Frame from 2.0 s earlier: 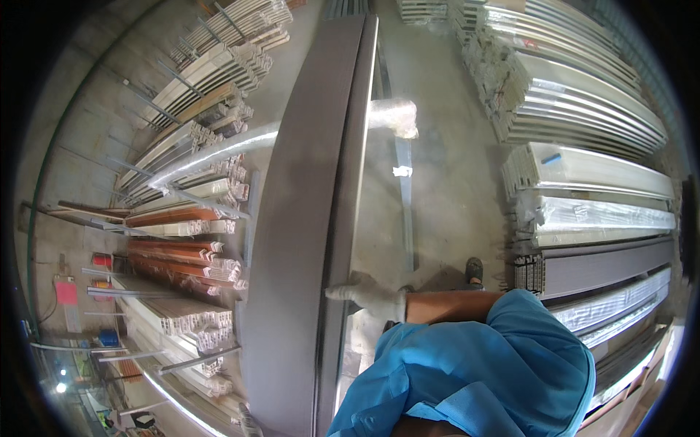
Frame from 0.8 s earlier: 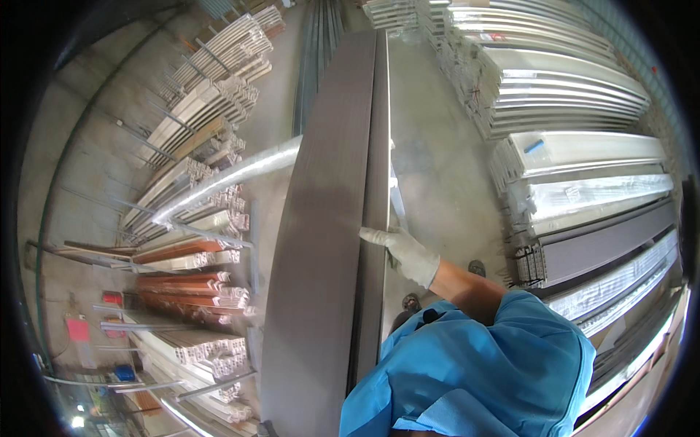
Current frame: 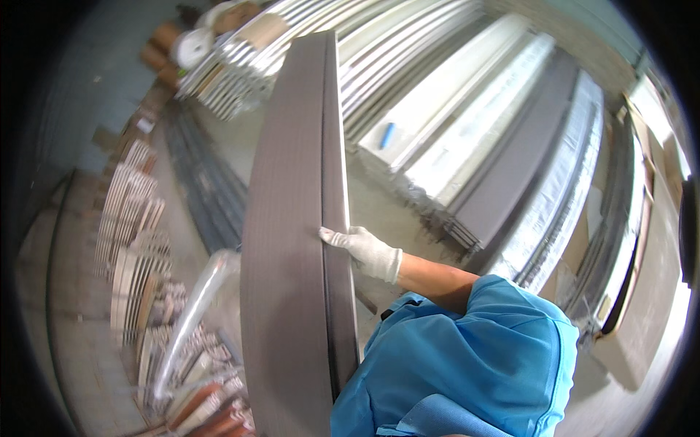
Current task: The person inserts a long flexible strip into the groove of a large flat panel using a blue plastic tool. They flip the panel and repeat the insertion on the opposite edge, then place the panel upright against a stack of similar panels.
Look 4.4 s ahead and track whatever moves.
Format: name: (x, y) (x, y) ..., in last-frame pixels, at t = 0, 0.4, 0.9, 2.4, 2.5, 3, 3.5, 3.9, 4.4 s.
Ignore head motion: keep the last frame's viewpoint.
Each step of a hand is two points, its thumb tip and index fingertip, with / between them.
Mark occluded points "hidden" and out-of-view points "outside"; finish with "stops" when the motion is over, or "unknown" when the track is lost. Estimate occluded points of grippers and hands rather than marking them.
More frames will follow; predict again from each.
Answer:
long gray-brown flat panel: (293, 235) (366, 175) (424, 175) (490, 176) (489, 178) (493, 192) (490, 204) (469, 238) (475, 251)
right hand: (323, 231)/(327, 235) (401, 172)/(390, 186) (464, 180)/(448, 194) (523, 179)/(513, 190) (524, 179)/(515, 189) (527, 193)/(522, 201) (528, 196)/(530, 199) (488, 255)/(486, 271) (482, 260)/(478, 278)

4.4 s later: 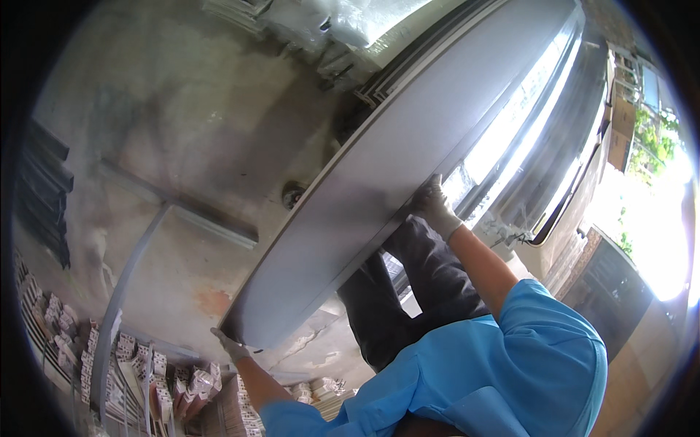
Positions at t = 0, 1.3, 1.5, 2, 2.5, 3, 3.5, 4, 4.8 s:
long gray-brown flat panel: (421, 147) (512, 51) (516, 41) (519, 38) (539, 24) (538, 31) (566, 47) (574, 55) (569, 32)
left hand: (208, 328)/(220, 324) (292, 242)/(285, 243) (311, 223)/(303, 225) (360, 155)/(343, 163) (372, 145)/(365, 145) (380, 128)/(371, 133) (360, 111)/(369, 119) (368, 98)/(355, 115) (392, 125)/(360, 89)
right hand: (437, 171)/(419, 186) (496, 91)/(497, 95) (507, 79)/(507, 81) (517, 74)/(528, 68) (507, 77)/(510, 77) (516, 63)/(518, 72) (511, 62)/(511, 75) (499, 66)/(503, 78) (518, 59)/(513, 65)

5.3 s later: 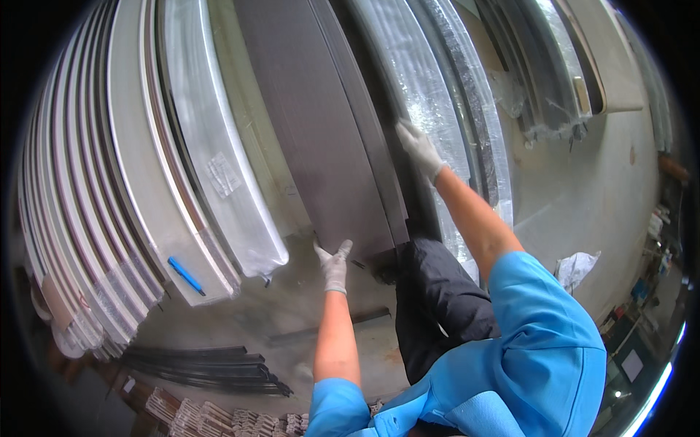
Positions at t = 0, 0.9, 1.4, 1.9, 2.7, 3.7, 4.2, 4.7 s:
long gray-brown flat panel: (315, 82) (323, 111) (312, 70) (286, 19) (300, 41) stops
left hand: (351, 240)/(315, 237) (323, 214)/(315, 216) (335, 219)/(320, 221) (333, 236)/(321, 236) (310, 365)/(318, 361) (296, 351)/(291, 335) (300, 354)/(297, 343) (291, 364)/(289, 352)
right hand: (395, 127)/(397, 123) (394, 158)/(396, 155) (377, 133)/(389, 119) (380, 147)/(396, 126) (417, 215)/(422, 203) (503, 310)/(497, 305) (467, 339)/(467, 334) (458, 333)/(457, 329)

